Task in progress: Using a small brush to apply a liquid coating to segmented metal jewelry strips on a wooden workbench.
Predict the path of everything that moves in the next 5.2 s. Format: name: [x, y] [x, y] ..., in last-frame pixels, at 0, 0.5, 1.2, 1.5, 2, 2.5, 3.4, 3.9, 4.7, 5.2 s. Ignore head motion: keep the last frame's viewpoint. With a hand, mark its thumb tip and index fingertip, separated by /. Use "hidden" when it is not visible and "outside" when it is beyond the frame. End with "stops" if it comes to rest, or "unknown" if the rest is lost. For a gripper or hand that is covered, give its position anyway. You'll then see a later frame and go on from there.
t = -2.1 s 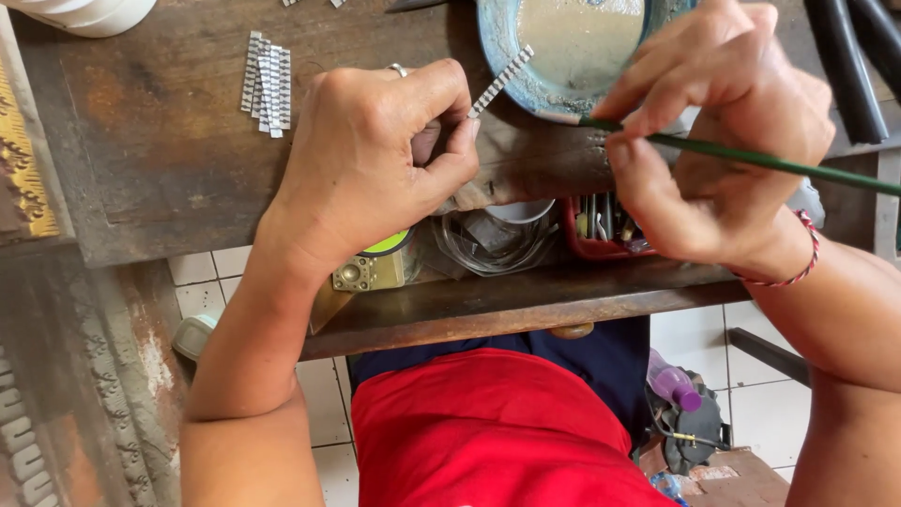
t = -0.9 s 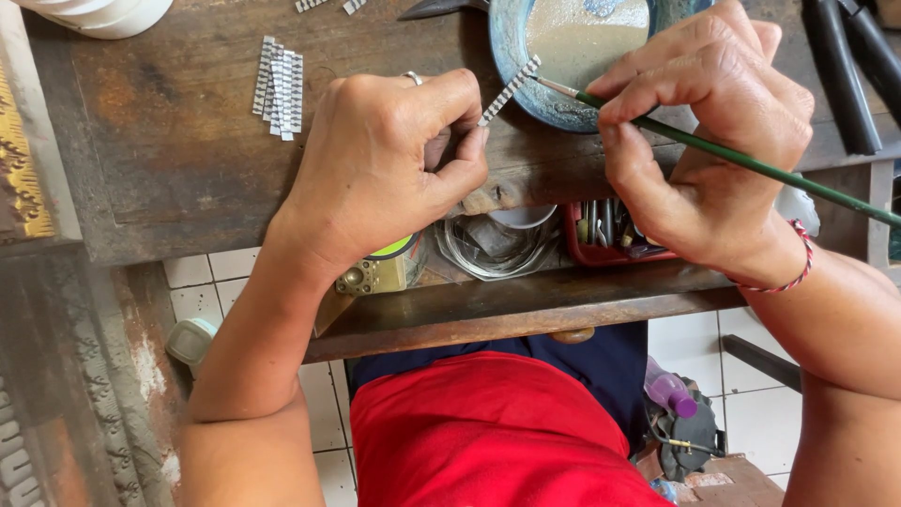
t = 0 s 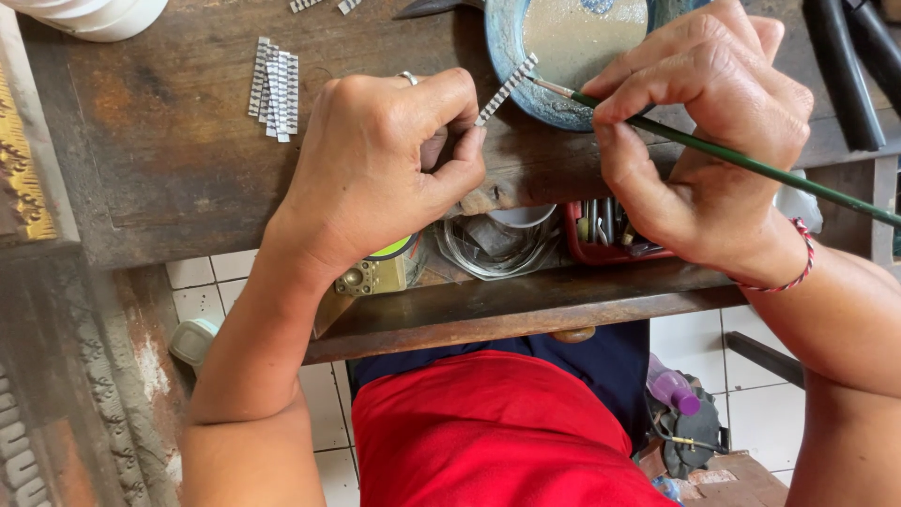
thin green paintbrush: [719, 152] [719, 154] [721, 155] [719, 155] [720, 157] [721, 156] [733, 142] [721, 154] outside outside
right hand: [607, 99]/[617, 124] [609, 100]/[614, 125] [609, 100]/[614, 125] [605, 96]/[613, 125] [607, 99]/[614, 127] [607, 98]/[615, 126] [621, 98]/[667, 86] [603, 102]/[618, 125] [695, 12]/outside [697, 7]/[699, 14]

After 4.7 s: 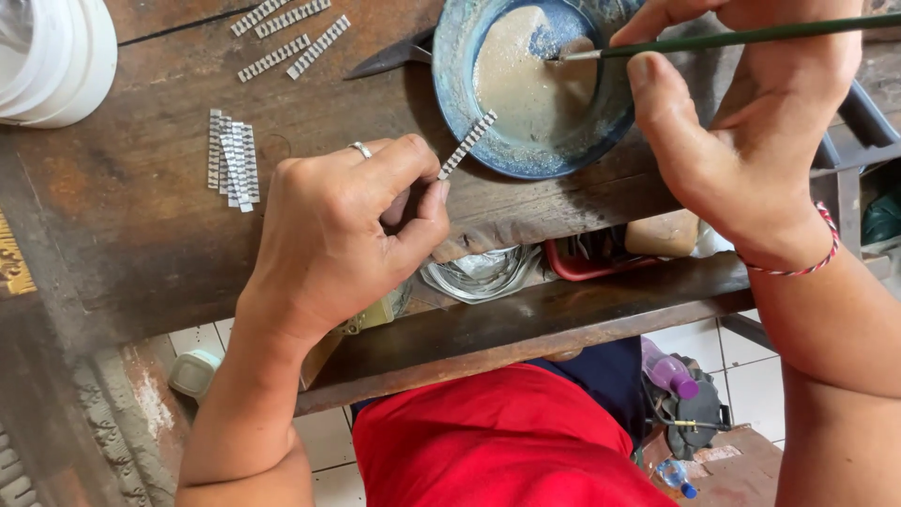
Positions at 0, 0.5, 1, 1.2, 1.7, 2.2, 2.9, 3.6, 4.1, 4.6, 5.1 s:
thin green paintbrush: [746, 37] [745, 38] [687, 153] [681, 158] [676, 160] [677, 160] [675, 159] [685, 166] stops
right hand: [642, 59]/[666, 38] [643, 55]/[646, 60] [587, 140]/[612, 139] [572, 140]/[592, 153] [563, 138]/[583, 155] [567, 139]/[587, 156] [572, 138]/[592, 150] [581, 141]/[596, 159] [568, 138]/[594, 161] stops

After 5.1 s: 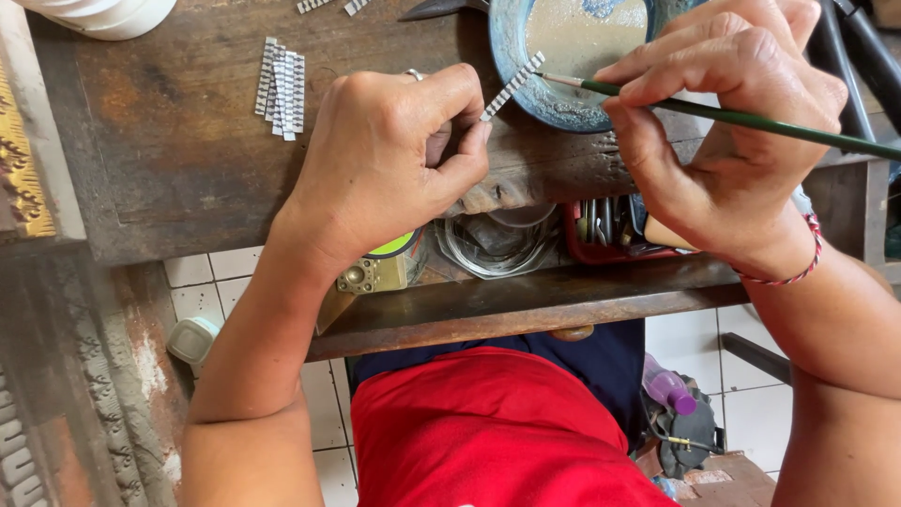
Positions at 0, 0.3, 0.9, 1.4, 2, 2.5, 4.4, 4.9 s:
thin green paintbrush: [729, 117] [730, 117] [730, 121] [732, 121] [722, 157] [711, 161] hidden [748, 86]
right hand: [619, 82]/[639, 106] [617, 86]/[639, 107] [613, 87]/[634, 107] [622, 81]/[639, 105] [605, 105]/[607, 128] [590, 104]/[599, 128] unknown

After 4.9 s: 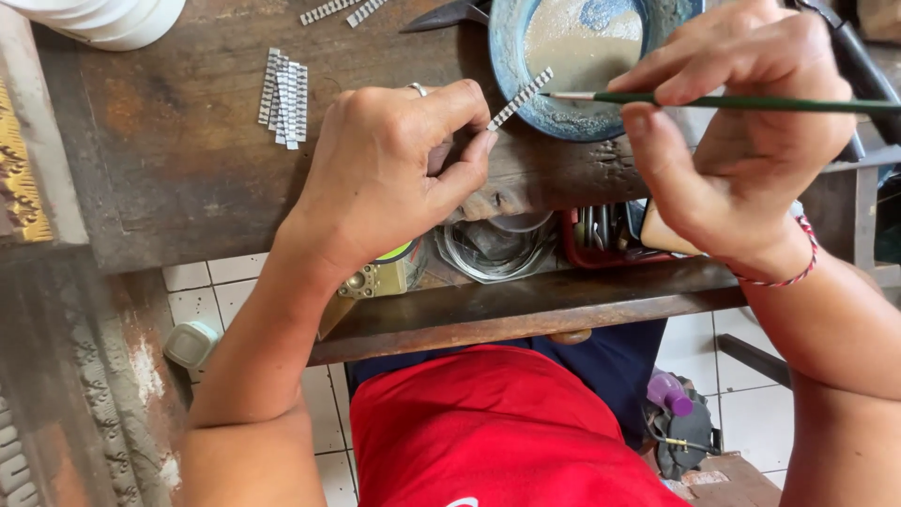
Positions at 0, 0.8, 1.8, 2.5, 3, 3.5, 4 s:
thin green paintbrush: [739, 101] [713, 121] [707, 125] [707, 128] [716, 131] stops
right hand: [642, 85]/[685, 91] [610, 101]/[643, 115] [604, 100]/[637, 118] [604, 102]/[637, 120] [607, 105]/[635, 117] [607, 99]/[631, 116] [617, 99]/[639, 119]

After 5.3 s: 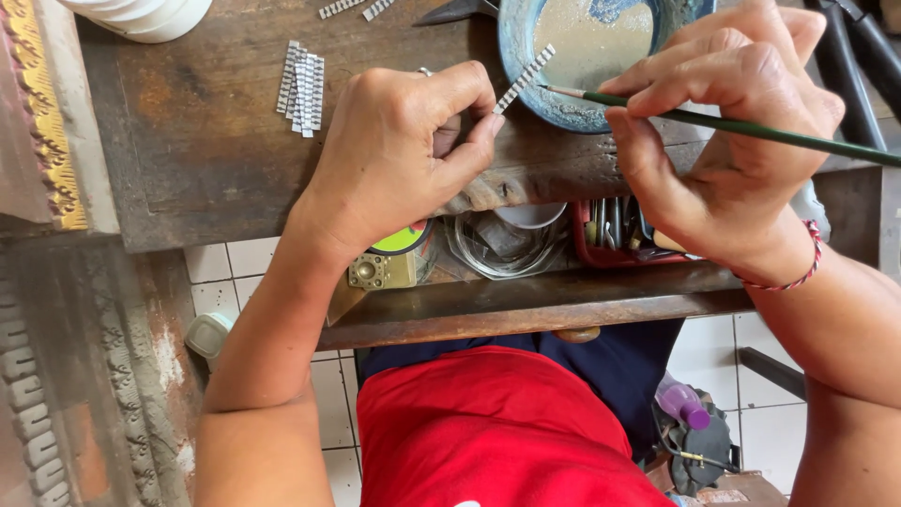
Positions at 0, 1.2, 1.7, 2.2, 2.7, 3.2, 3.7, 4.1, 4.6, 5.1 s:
thin green paintbrush: [732, 125] [735, 101] [748, 67] [761, 34] [774, 1] [782, 9] [779, 26] [714, 145] [707, 164] [703, 162]
right hand: [623, 96]/[645, 112] [638, 80]/[679, 84] unknown

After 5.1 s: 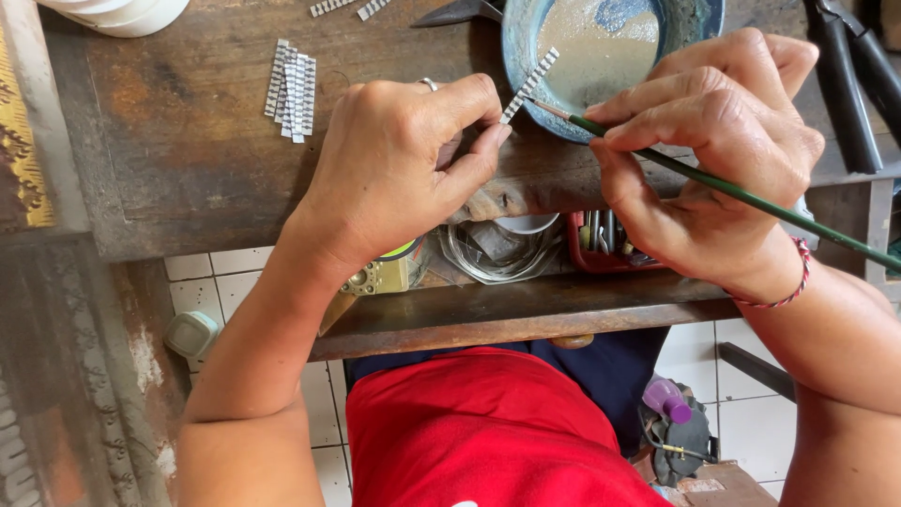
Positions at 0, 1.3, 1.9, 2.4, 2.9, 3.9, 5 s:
thin green paintbrush: [714, 182] [713, 181] [726, 143] [709, 161] [702, 163] [703, 169] [709, 185]
right hand: [605, 122]/[620, 142] [609, 121]/[621, 141] [639, 109]/[656, 121] [632, 123]/[632, 131] [620, 126]/[619, 140] [619, 123]/[624, 149] [611, 123]/[615, 154]

